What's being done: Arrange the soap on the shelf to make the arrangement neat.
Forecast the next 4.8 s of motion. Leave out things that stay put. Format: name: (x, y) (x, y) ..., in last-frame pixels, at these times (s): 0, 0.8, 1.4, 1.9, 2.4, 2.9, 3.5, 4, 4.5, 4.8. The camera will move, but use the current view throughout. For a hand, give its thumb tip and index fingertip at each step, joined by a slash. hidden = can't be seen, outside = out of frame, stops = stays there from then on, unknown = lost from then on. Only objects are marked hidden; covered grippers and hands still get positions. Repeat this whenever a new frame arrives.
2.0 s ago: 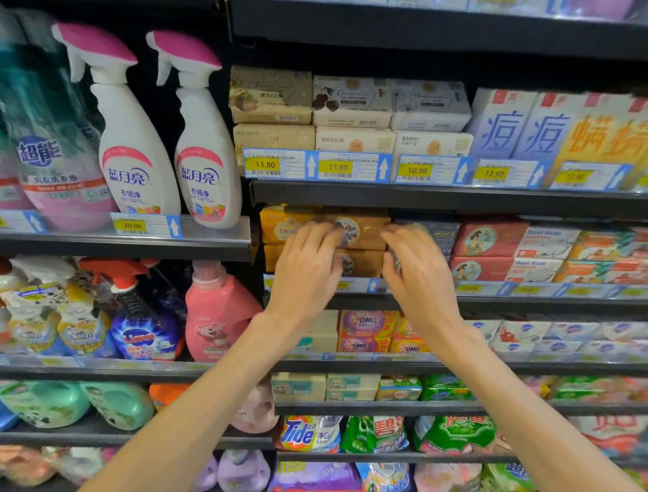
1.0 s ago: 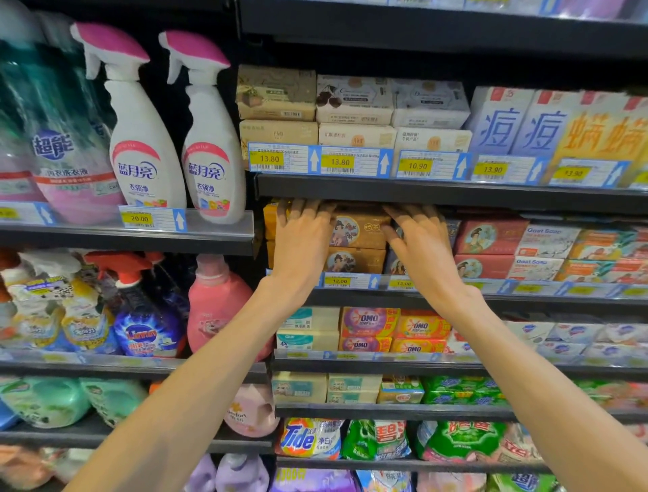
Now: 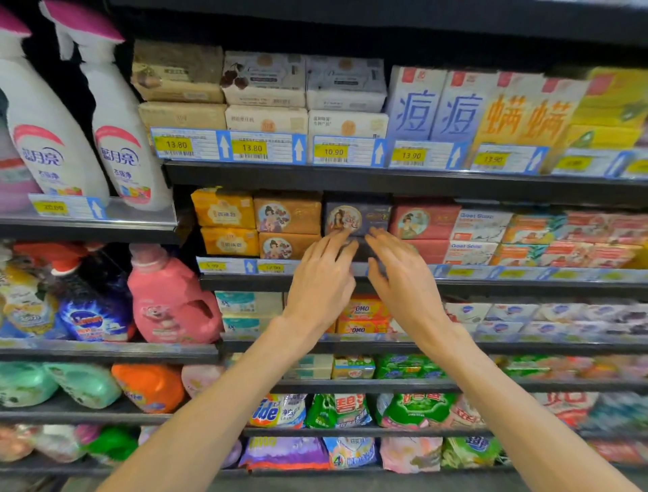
left hand: (344, 270)/(352, 243) (325, 210)/(326, 191) (332, 215)/(328, 190) (415, 270)/(420, 238) (419, 268)/(420, 234) (394, 214)/(394, 195) (399, 212)/(398, 196) (399, 214)/(395, 199) (439, 268)/(445, 252) (488, 282)/(495, 256)
right hand: (373, 261)/(370, 235) (384, 214)/(389, 199) (392, 222)/(396, 200) (444, 256)/(439, 234) (443, 258)/(434, 234) (468, 225)/(468, 199) (461, 219)/(465, 208) (460, 220)/(463, 204) (484, 254)/(480, 236) (517, 278)/(507, 259)

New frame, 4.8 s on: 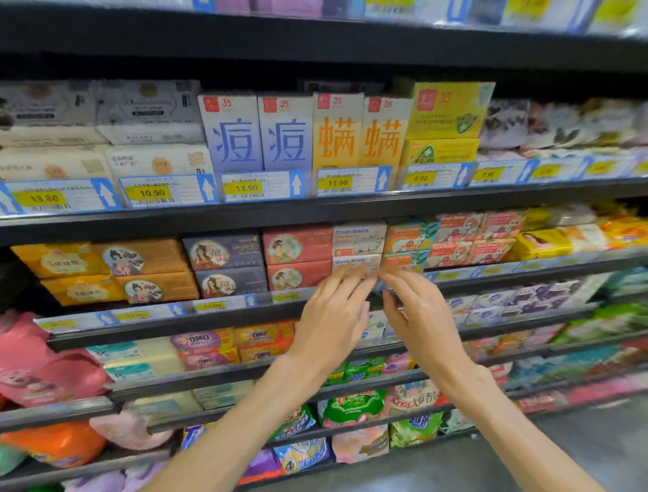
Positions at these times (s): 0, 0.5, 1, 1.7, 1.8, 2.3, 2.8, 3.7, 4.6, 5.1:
left hand: (363, 302)/(369, 274) (380, 289)/(383, 256) (366, 286)/(371, 259) (345, 237)/(338, 225) (345, 237)/(339, 224) (347, 239)/(339, 223) (430, 274)/(435, 246) (412, 269)/(416, 251) (401, 233)/(398, 221) (400, 231)/(392, 223)
right hand: (391, 294)/(381, 275) (438, 289)/(425, 272) (431, 278)/(420, 261) (382, 233)/(384, 221) (384, 234)/(387, 223) (388, 236)/(393, 221) (474, 251)/(469, 236) (479, 258)/(470, 243) (437, 233)/(433, 213) (438, 234)/(434, 218)

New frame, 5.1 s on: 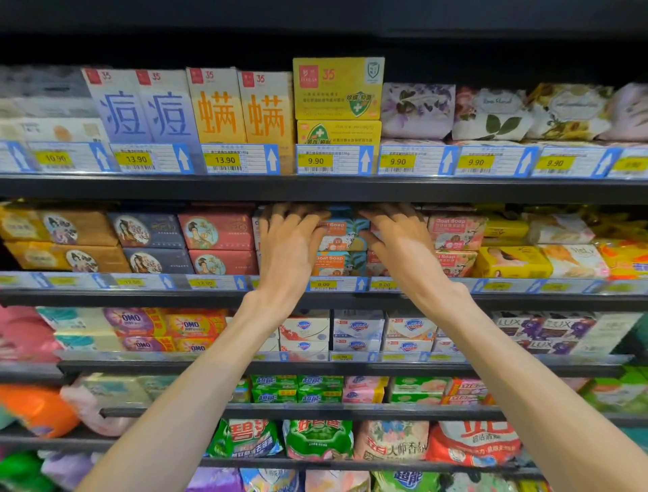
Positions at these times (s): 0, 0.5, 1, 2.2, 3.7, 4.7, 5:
left hand: (319, 225)/(317, 217) (319, 226)/(317, 217) (317, 227)/(317, 217) (433, 287)/(432, 247) (365, 238)/(366, 236) (475, 278)/(481, 253) (458, 274)/(471, 252)
right hand: (368, 233)/(369, 218) (369, 233)/(370, 213) (368, 235)/(370, 215) (509, 288)/(492, 269) (422, 226)/(420, 218) (549, 287)/(536, 266) (531, 282)/(519, 264)

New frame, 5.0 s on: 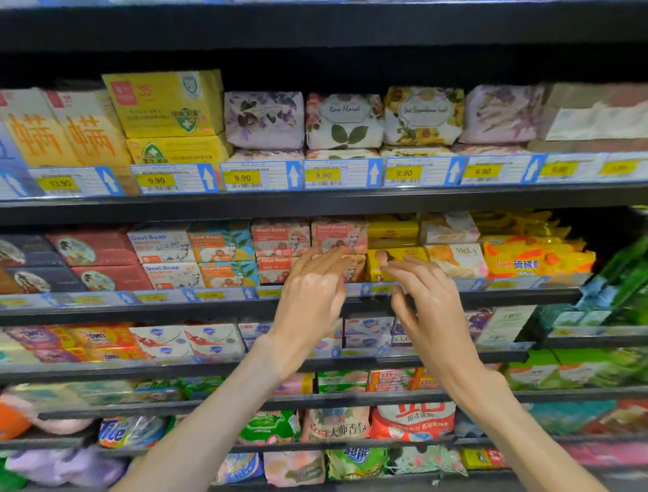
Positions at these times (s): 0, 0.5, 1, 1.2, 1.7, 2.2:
left hand: (336, 282)/(351, 259) (309, 237)/(308, 228) (311, 242)/(305, 245) (309, 239)/(305, 239) (311, 239)/(306, 241) (317, 245)/(308, 227)
right hand: (397, 290)/(388, 272) (372, 239)/(382, 225) (370, 240)/(377, 224) (366, 237)/(374, 227) (366, 237)/(375, 228) (364, 243)/(376, 237)

